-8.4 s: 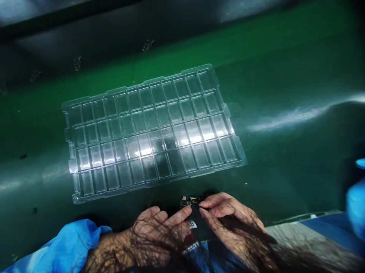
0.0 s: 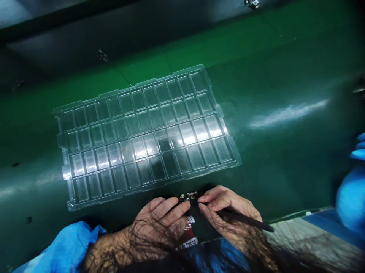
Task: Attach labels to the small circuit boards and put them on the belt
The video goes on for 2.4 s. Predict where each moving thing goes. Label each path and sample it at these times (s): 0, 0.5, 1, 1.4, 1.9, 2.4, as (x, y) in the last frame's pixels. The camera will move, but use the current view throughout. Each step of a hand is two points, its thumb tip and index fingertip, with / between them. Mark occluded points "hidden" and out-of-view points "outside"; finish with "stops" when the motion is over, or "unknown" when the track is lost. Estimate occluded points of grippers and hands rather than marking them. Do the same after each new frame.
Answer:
black tweezers: (237, 216) (234, 220) (230, 221) (237, 213) (231, 200) (231, 200)
left hand: (187, 233)/(188, 221) (185, 236)/(190, 220) (184, 235)/(188, 220) (179, 231)/(186, 221) (177, 236)/(187, 220) (177, 233)/(187, 221)
right hand: (200, 205)/(210, 215) (199, 209)/(207, 218) (199, 210)/(207, 220) (201, 206)/(211, 217) (200, 199)/(208, 208) (200, 199)/(208, 208)

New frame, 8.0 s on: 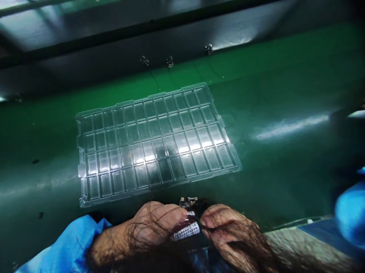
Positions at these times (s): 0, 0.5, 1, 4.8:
black tweezers: (204, 227) (221, 225) (238, 222) hidden

